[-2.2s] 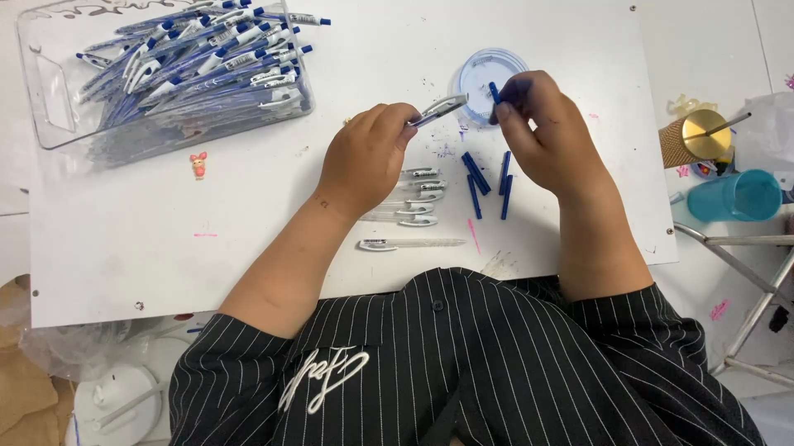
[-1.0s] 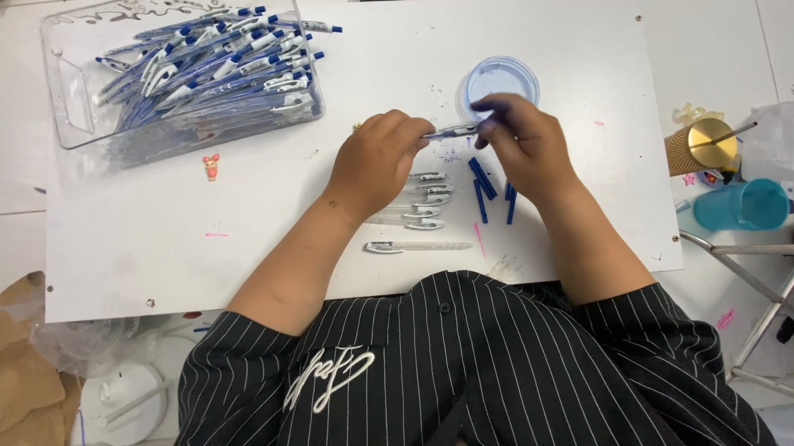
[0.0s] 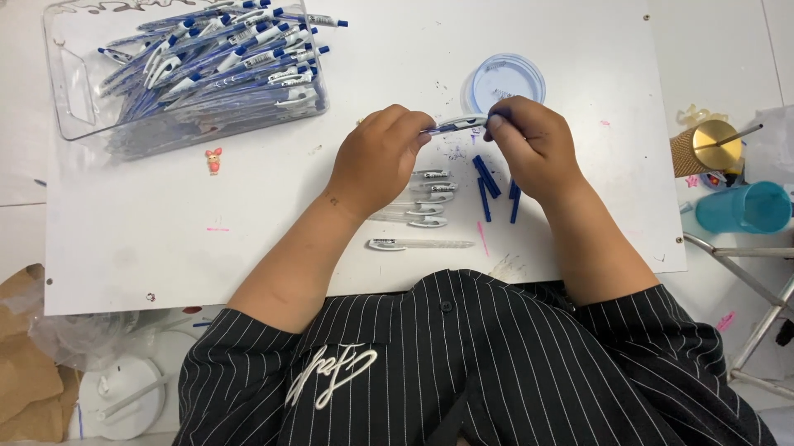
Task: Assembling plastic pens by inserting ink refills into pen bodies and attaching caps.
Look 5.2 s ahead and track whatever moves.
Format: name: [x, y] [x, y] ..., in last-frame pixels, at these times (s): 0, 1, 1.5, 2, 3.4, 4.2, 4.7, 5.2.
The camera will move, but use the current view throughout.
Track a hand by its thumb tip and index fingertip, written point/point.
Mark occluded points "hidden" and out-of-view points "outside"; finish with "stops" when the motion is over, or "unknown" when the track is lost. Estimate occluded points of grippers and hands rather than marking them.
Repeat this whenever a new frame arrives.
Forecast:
clear pen with white clip: [447, 126] [259, 37] hidden hidden hidden hidden hidden hidden
bunch of clear pen barrels: [417, 206] [417, 206] [417, 206] [434, 195] [452, 93] [462, 95] [461, 99] [441, 84]
bunch of blue pen plungers: [496, 188] [496, 188] [496, 188] [478, 178] hidden [526, 105] stops
round blue dish of springs: [506, 87] [506, 87] [506, 87] [506, 87] [569, 71] stops
left hand: [422, 130]/[430, 125] [235, 65]/[241, 39] [219, 82]/[210, 49] [438, 242]/[427, 179] [443, 116]/[450, 76] [457, 130]/[468, 80] [458, 122]/[469, 76] [287, 3]/outside
right hand: [499, 117]/[486, 128] [504, 109]/[502, 102] [536, 107]/[538, 99] [462, 199]/[472, 155] [496, 118]/[494, 77] [557, 70]/[566, 44] [583, 56]/[594, 32] [578, 56]/[578, 46]

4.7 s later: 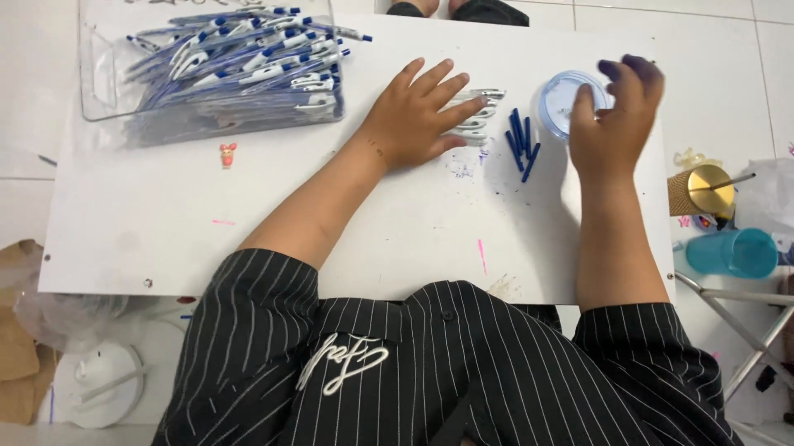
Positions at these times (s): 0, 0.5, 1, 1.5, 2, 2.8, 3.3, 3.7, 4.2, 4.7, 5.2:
bunch of clear pen barrels: [471, 116] [458, 97] stops
clear pen with white clip: hidden hidden hidden hidden [479, 138] [440, 127] [453, 112] [452, 118] [439, 116] [425, 115] [444, 131]
thin blue ink refill: hidden hidden hidden hidden hidden [478, 116] [497, 112] [497, 118] [475, 117] [478, 131] [482, 130]
blue pen plunger: hidden hidden hidden hidden [491, 138] [516, 108] [557, 85] hidden hidden hidden hidden
left hand: [466, 138]/[480, 96] [317, 11]/outside [341, 32]/[339, 14] [419, 21]/[411, 12] [482, 140]/[475, 126] [429, 136]/[452, 105] [409, 131]/[449, 103] [416, 134]/[452, 110] [421, 123]/[440, 91] [445, 121]/[456, 131] [443, 129]/[449, 137]
right hand: [589, 87]/[601, 66] [584, 87]/[585, 79] [577, 91]/[577, 86] [569, 84]/[571, 76] [497, 134]/[492, 130] [549, 95]/[544, 101] [585, 80]/[586, 81] [521, 141]/[531, 105] [505, 133]/[500, 118] [492, 116]/[478, 117] [463, 153]/[457, 135]

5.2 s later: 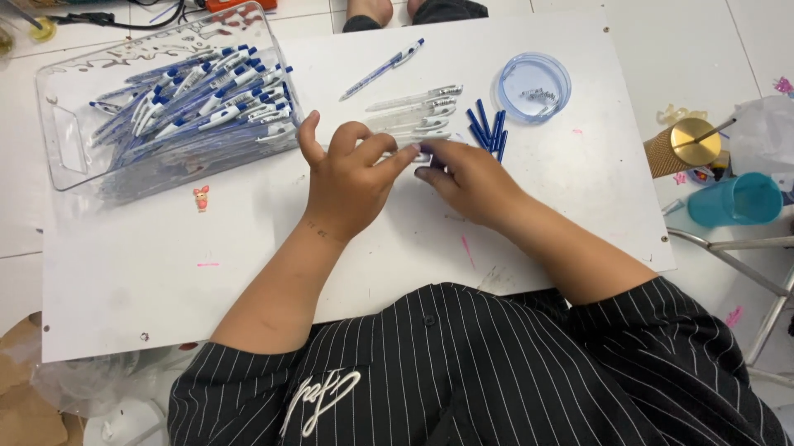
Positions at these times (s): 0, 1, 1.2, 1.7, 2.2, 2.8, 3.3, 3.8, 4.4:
clear pen with white clip: [399, 152] [421, 195] [409, 205] stops
clear pen with white clip: [383, 69] [383, 69] [383, 69] [392, 47] [416, 136] [401, 132] [398, 122] [396, 126] [404, 148]
thin blue ink refill: hidden hidden hidden hidden hidden [426, 121] [472, 94] [436, 120] [416, 162]
blue pen plunger: hidden hidden hidden hidden [463, 128] [481, 102] [527, 73] [492, 92] [501, 93]
left hand: [400, 149]/[407, 157] [431, 202]/[427, 186] [438, 151]/[416, 144] [365, 59]/[367, 56] [386, 138]/[393, 135] [378, 144]/[385, 137] [372, 143]/[378, 131] [398, 150]/[388, 130] [386, 164]/[391, 145]
right hand: [427, 168]/[418, 151] [537, 82]/[544, 79] [549, 84]/[550, 78] [530, 81]/[531, 71] [472, 125]/[462, 119] [513, 87]/[507, 89] [564, 57]/[554, 56] [523, 75]/[514, 78] [512, 97]/[505, 89]

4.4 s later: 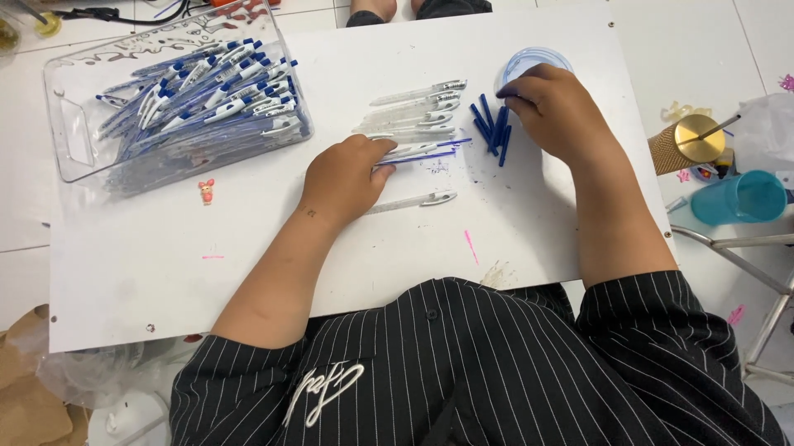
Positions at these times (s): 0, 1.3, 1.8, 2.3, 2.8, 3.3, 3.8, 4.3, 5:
clear pen with white clip: [404, 150] [406, 162] [402, 154] [400, 151] [414, 185] [407, 195] stops
clear pen with white clip: hidden hidden hidden hidden hidden hidden hidden [289, 105] [417, 142]
left hand: [386, 165]/[392, 146] [398, 150]/[406, 162] [387, 147]/[397, 155] [377, 150]/[397, 152] [397, 181]/[406, 170] [402, 173]/[396, 161] [246, 102]/[234, 100] [316, 95]/[315, 105] [399, 152]/[409, 134]
right hand: [513, 99]/[507, 91] [445, 180]/[435, 163] [450, 172]/[441, 162] [449, 168]/[440, 154] [496, 127]/[490, 114] [543, 95]/[547, 86] [545, 88]/[550, 83] [524, 79]/[523, 66] [459, 131]/[454, 126]

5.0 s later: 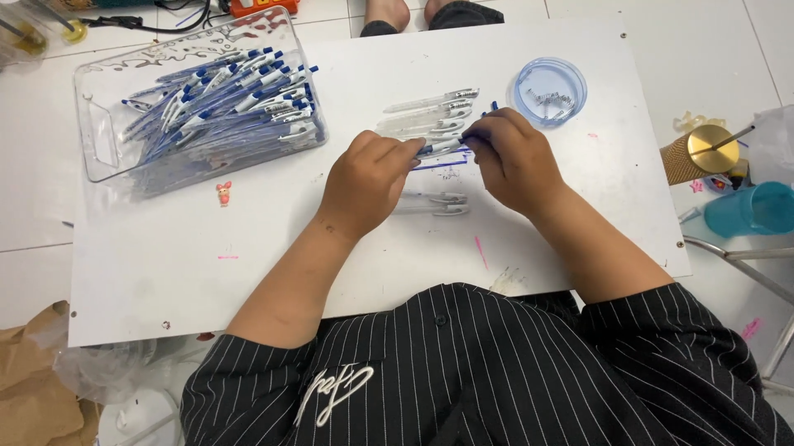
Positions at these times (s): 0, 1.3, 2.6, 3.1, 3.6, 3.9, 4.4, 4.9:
clear pen with white clip: [429, 149] [413, 146] [414, 139] [415, 153] [420, 164] [418, 169] [416, 165] [411, 185]
thin blue ink refill: hidden [441, 140] [478, 117] [449, 157] [442, 154] stops
blue pen plunger: [465, 140] [518, 115] hidden hidden hidden hidden hidden hidden
left hand: [412, 158]/[423, 142] [390, 158]/[433, 133] [376, 153]/[419, 129] [398, 159]/[414, 141] [411, 161]/[427, 168] [409, 166]/[425, 172] [411, 172]/[423, 163] [412, 184]/[414, 178]
right hand: [470, 139]/[466, 134] [531, 100]/[528, 99] [531, 104]/[525, 99] [477, 161]/[469, 143] [451, 179]/[445, 166] [449, 183]/[444, 172] [484, 142]/[474, 135] [553, 105]/[555, 91]

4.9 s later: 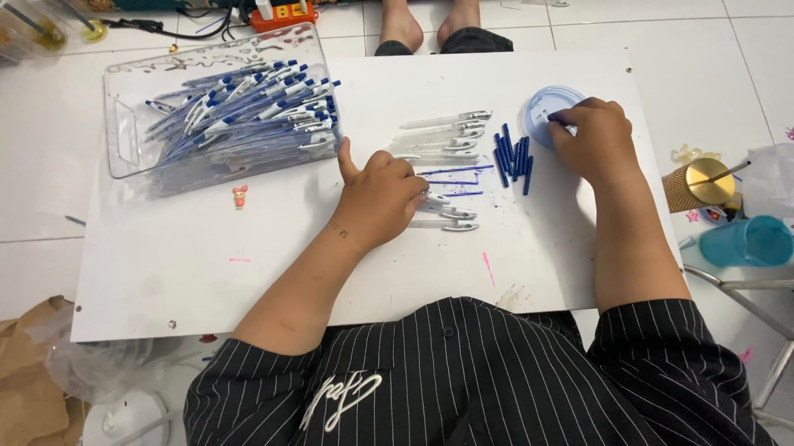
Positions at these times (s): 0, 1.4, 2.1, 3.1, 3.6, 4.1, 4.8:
clear pen with white clip: hidden hidden [426, 195] [435, 166] [437, 171] [422, 162] [409, 167]
blue pen plunger: hidden hidden [451, 201] [519, 126] [507, 131] stops
left hand: [419, 196]/[421, 190] [286, 94]/[274, 125] [453, 200]/[409, 181] [409, 173]/[446, 151] [418, 172]/[452, 158] [406, 169]/[432, 153] [437, 178]/[443, 177]
right hand: [555, 129]/[557, 116] [568, 112]/[572, 106] [453, 201]/[448, 190] [551, 125]/[537, 133] [488, 164]/[486, 146] [518, 144]/[513, 142] [454, 180]/[441, 174]

